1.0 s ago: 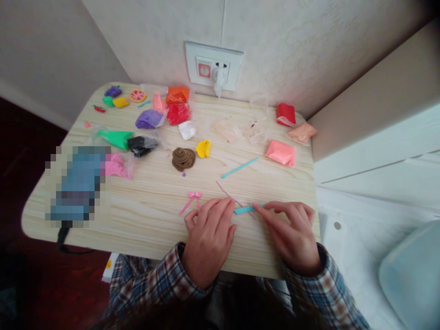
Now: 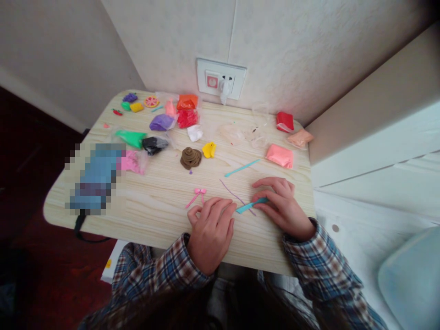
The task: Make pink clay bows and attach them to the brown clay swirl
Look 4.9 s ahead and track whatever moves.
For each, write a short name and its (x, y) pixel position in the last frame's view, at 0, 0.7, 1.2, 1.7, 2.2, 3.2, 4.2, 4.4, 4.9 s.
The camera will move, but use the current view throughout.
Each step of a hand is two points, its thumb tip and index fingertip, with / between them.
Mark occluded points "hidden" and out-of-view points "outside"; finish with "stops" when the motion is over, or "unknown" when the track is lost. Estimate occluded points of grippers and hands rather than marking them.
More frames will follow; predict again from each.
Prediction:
turquoise plastic clay knife: (254, 204) (250, 199) (252, 195) (249, 195) (249, 194) (243, 195) (243, 194) (245, 193) (247, 191)
left hand: (231, 217)/(238, 206) (230, 218)/(241, 210) (235, 219)/(239, 204) (233, 217)/(234, 204) (230, 219)/(233, 202) (231, 240)/(242, 217) (237, 241)/(247, 214) (237, 240)/(248, 215) (238, 235)/(245, 207)
right hand: (254, 203)/(252, 202) (251, 194)/(247, 196) (263, 209)/(245, 201) (263, 210)/(243, 201) (262, 210)/(242, 198) (254, 211)/(236, 198) (255, 209)/(237, 199) (258, 207)/(240, 197) (260, 209)/(240, 194)

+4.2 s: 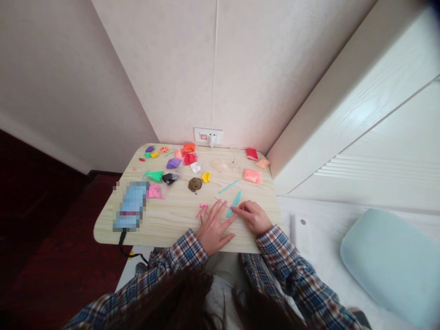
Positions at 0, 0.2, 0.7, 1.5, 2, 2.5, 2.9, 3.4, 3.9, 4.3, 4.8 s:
turquoise plastic clay knife: (234, 204) (235, 204) (235, 201) (238, 198) (240, 197) (240, 198) (241, 200) stops
left hand: (234, 236)/(237, 216) (234, 235)/(238, 216) (234, 231)/(236, 211) (227, 216)/(230, 206) (227, 217)/(229, 208) (228, 219)/(231, 211) (227, 218)/(231, 212) (228, 219)/(232, 212) (234, 217)/(232, 203) (229, 215)/(228, 201) (228, 215)/(228, 203)
right hand: (243, 213)/(230, 208) (245, 212)/(232, 206) (245, 212)/(231, 203) (248, 211)/(233, 200) (250, 209)/(238, 195) (243, 202)/(235, 197) (238, 202)/(237, 203) (245, 209)/(239, 203) (247, 215)/(239, 208) stops

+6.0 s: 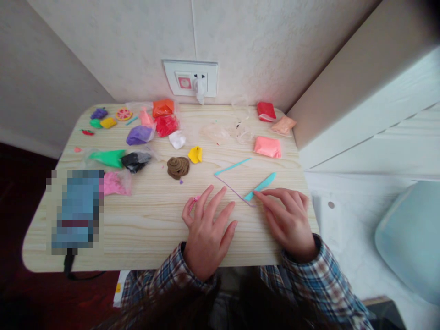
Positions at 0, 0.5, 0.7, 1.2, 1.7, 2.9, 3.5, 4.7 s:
turquoise plastic clay knife: (261, 187) (254, 190) (253, 190) (253, 189) (253, 189) (258, 189) (259, 198) (259, 195)
left hand: (234, 221)/(236, 206) (233, 220)/(236, 208) (233, 220)/(236, 208) (233, 220)/(236, 209) (233, 220)/(236, 209) (231, 219)/(236, 210) (228, 220)/(236, 213) (202, 232)/(215, 231)
right hand: (267, 208)/(255, 194) (262, 209)/(248, 197) (262, 209)/(247, 197) (264, 208)/(248, 196) (263, 210)/(246, 197) (251, 192)/(250, 193) (264, 200)/(253, 196) (258, 207)/(248, 198)

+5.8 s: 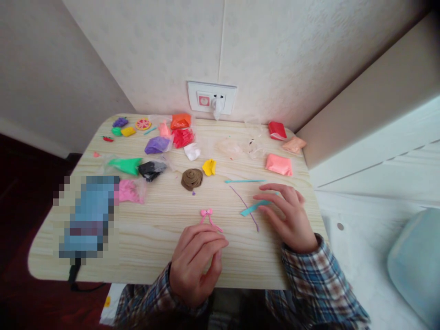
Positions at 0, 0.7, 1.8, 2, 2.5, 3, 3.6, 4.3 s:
turquoise plastic clay knife: (260, 205) (261, 204) (261, 199) (262, 197) (257, 199) (261, 198) (259, 198) (268, 200)
right hand: (262, 205)/(254, 200) (267, 221)/(251, 211) (265, 213)/(251, 205) (266, 213)/(251, 205) (265, 214)/(250, 205) (266, 214)/(250, 204) (266, 214)/(251, 205) (262, 198)/(261, 199)

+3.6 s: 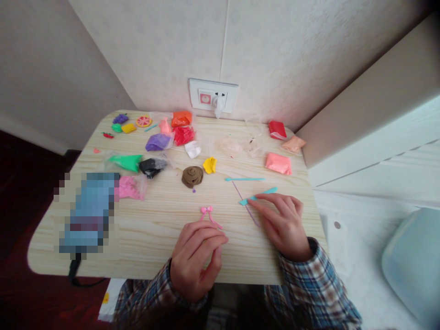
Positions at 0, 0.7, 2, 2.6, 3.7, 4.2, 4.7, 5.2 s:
turquoise plastic clay knife: (258, 196) (267, 198) (275, 197) stops
thin purple clay strand: (244, 202) (246, 203) (212, 233) (210, 205) (210, 202) stops
left hand: (217, 244)/(231, 244) (217, 242)/(229, 242) (194, 226)/(189, 202) (194, 208)/(194, 202) (199, 211)/(200, 208) (198, 214)/(200, 214) (202, 214)/(201, 216) (205, 214)/(202, 215)
right hand: (265, 212)/(250, 202) (261, 196)/(260, 197) (211, 239)/(220, 240) (215, 208)/(217, 210) (205, 203)/(206, 207) (208, 202)/(209, 207) (206, 200)/(207, 208) (204, 201)/(206, 207)

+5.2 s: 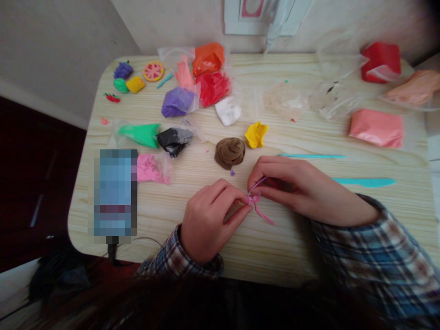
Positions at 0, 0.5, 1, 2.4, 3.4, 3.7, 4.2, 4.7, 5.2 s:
thin purple clay strand: (254, 186) (252, 188) (249, 192) (243, 202) (246, 191) (247, 192) (247, 191) (250, 190) (250, 188)
left hand: (252, 205)/(246, 206) (248, 204)/(245, 201) (247, 202)/(244, 199) (245, 201)/(245, 190) (242, 204)/(241, 196) (241, 205)/(241, 198) (241, 203)/(244, 200) stops
right hand: (250, 189)/(253, 196) (249, 192)/(249, 201) (246, 195)/(246, 204) (242, 197)/(241, 206) (244, 193)/(245, 198) (245, 194)/(244, 199) (247, 190)/(247, 199) stops

